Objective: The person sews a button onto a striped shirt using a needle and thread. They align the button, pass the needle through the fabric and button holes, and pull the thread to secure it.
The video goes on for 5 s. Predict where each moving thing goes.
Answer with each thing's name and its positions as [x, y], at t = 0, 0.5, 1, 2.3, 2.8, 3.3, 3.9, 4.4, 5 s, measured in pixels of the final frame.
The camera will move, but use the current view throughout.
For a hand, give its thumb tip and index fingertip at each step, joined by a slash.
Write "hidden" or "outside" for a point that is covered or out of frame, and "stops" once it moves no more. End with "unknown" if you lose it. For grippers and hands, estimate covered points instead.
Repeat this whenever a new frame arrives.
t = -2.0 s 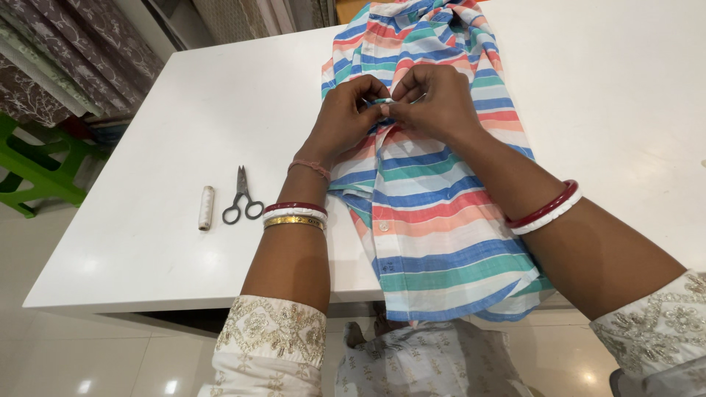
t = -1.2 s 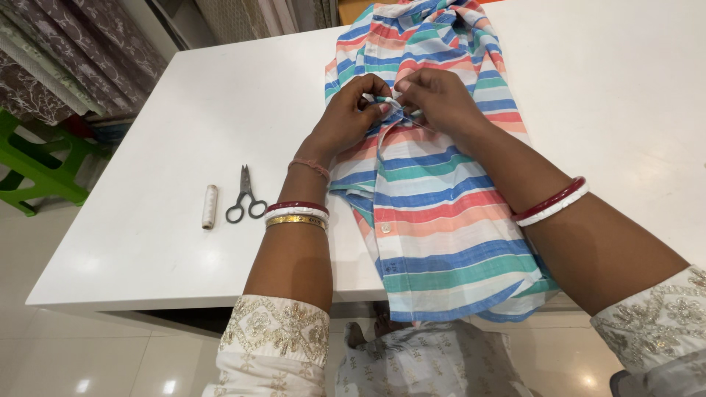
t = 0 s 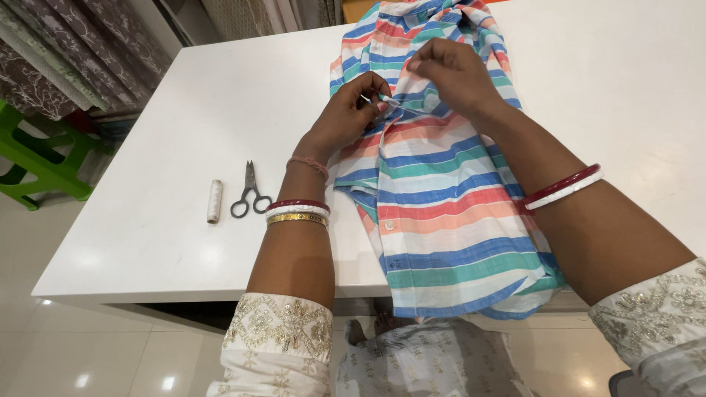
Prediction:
sewing needle with white thread: [409, 68] [437, 66] [396, 99] [421, 88] [405, 92] [398, 94] [399, 100] [398, 100] hidden
left hand: [377, 108]/[386, 101] [374, 107]/[385, 101] [380, 111]/[388, 101] [377, 111]/[388, 101] [379, 110]/[388, 101] [382, 107]/[388, 100] [386, 106]/[388, 104] [383, 104]/[387, 104] [375, 89]/[371, 97]
right hand: [415, 73]/[412, 69] [437, 71]/[440, 74] [402, 104]/[396, 92] [425, 92]/[421, 81] [414, 93]/[414, 88] [408, 98]/[396, 87] [405, 99]/[405, 94] [405, 101]/[406, 94] [396, 112]/[392, 101]

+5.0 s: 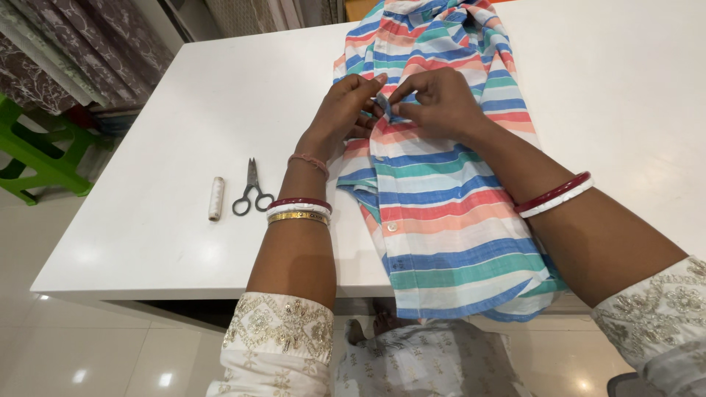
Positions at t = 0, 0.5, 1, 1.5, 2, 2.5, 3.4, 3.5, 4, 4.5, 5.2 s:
left hand: [380, 88]/[376, 96] [373, 109]/[371, 92] [370, 116]/[373, 92] [374, 106]/[371, 91] [373, 102]/[368, 89] [374, 103]/[368, 90] [374, 103]/[371, 95] [374, 104]/[372, 95] [371, 102]/[369, 96] [375, 100]/[372, 97] [379, 101]/[378, 99]
right hand: [400, 111]/[397, 100] [422, 76]/[413, 76] [407, 86]/[398, 72] [393, 103]/[395, 95] [397, 102]/[392, 94] [396, 103]/[389, 95] stops

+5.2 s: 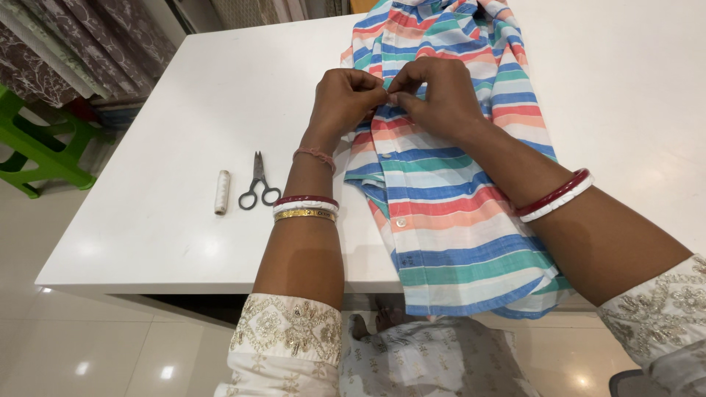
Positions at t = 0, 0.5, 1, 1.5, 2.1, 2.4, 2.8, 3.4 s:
left hand: [383, 95]/[382, 93] [383, 91]/[381, 89] [381, 92]/[379, 89] [382, 91]/[380, 90] [385, 77]/[395, 81] [387, 86]/[399, 62] [401, 90]/[398, 83] [400, 91]/[395, 82]
right hand: [396, 99]/[395, 88] [396, 99]/[398, 90] [396, 96]/[396, 88] [398, 104]/[394, 97] [396, 96]/[407, 88] [404, 95]/[410, 88] [406, 95]/[406, 93] [410, 93]/[417, 80]

